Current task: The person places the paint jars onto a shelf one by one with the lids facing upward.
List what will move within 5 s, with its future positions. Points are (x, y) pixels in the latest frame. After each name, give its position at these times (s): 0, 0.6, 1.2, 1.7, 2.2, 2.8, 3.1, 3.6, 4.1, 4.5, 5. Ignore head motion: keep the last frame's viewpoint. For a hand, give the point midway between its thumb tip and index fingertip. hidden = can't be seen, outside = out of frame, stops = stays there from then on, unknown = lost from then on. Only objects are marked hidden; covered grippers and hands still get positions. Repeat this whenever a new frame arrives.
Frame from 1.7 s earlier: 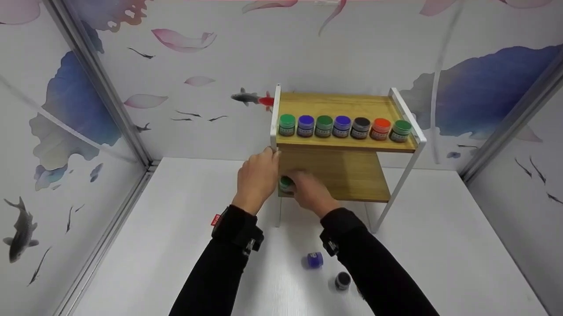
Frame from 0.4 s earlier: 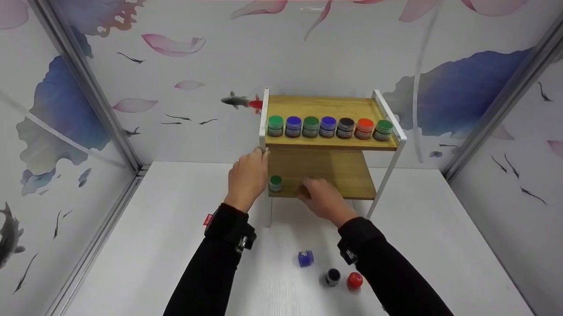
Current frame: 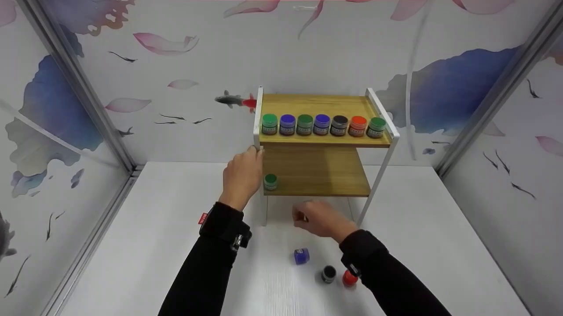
small blue-lidded paint jar: (302, 256) (302, 256) (300, 257) (302, 256) (302, 250) (303, 242) (302, 237) (296, 219) (294, 186) (288, 182) (286, 180)
right hand: (299, 223) (306, 245) (305, 255) (307, 259) (304, 251) (303, 243) (302, 239) (297, 219) (296, 186) (291, 180) (288, 178)

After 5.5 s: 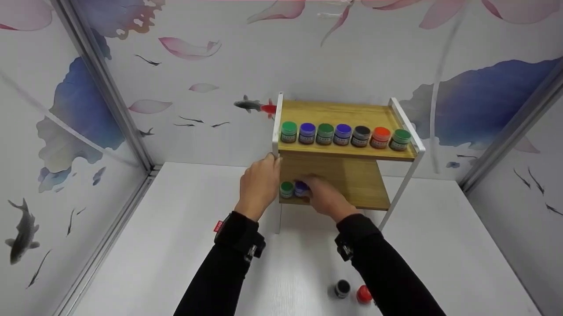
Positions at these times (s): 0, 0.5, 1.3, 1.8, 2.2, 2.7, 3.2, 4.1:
right hand: (303, 187) (306, 183) (329, 195) (338, 218) (344, 238) (341, 275) (341, 293) (339, 281)

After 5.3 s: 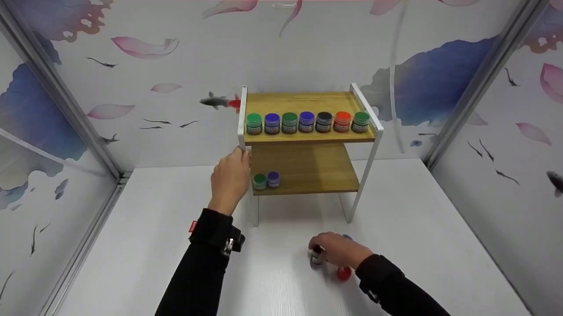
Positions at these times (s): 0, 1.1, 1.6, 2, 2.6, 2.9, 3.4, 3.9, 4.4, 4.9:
small black-lidded paint jar: (317, 255) (311, 224) (308, 213) (306, 201) (296, 186) (294, 182) (290, 180) stops
right hand: (319, 254) (312, 225) (309, 214) (308, 202) (299, 187) (299, 181) (292, 179) (290, 180) (289, 178) (295, 173)

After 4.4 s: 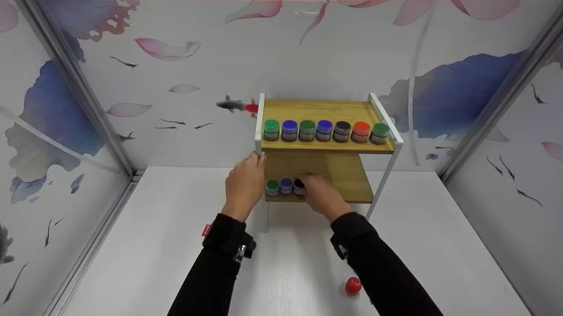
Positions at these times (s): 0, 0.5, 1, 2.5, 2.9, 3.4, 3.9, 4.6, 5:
small red paint jar: (353, 285) (353, 285) (353, 285) (353, 285) (351, 286) (348, 280) (346, 273) stops
right hand: (302, 186) (309, 181) (330, 188) (350, 288) (353, 293) (348, 283) (347, 275) stops

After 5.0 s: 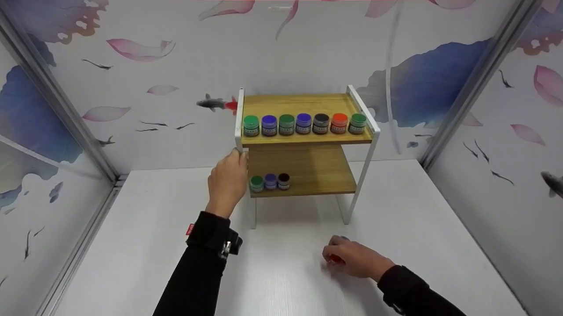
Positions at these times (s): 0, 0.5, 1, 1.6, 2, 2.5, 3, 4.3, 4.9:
small red paint jar: (334, 261) (334, 255) (332, 252) (333, 246) (331, 239) (329, 230) (325, 215) (306, 179) (299, 179)
right hand: (333, 264) (333, 254) (333, 253) (332, 245) (330, 239) (328, 230) (324, 215) (305, 178) (298, 179)

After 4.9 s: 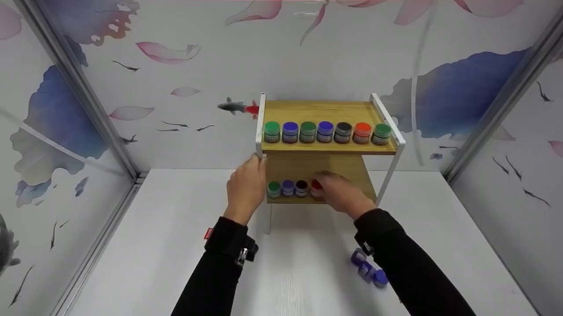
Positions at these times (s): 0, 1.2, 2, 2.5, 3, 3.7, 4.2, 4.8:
right hand: (315, 187) (328, 185) (347, 234) (359, 254) (362, 256) (358, 253) (356, 254) (351, 253)

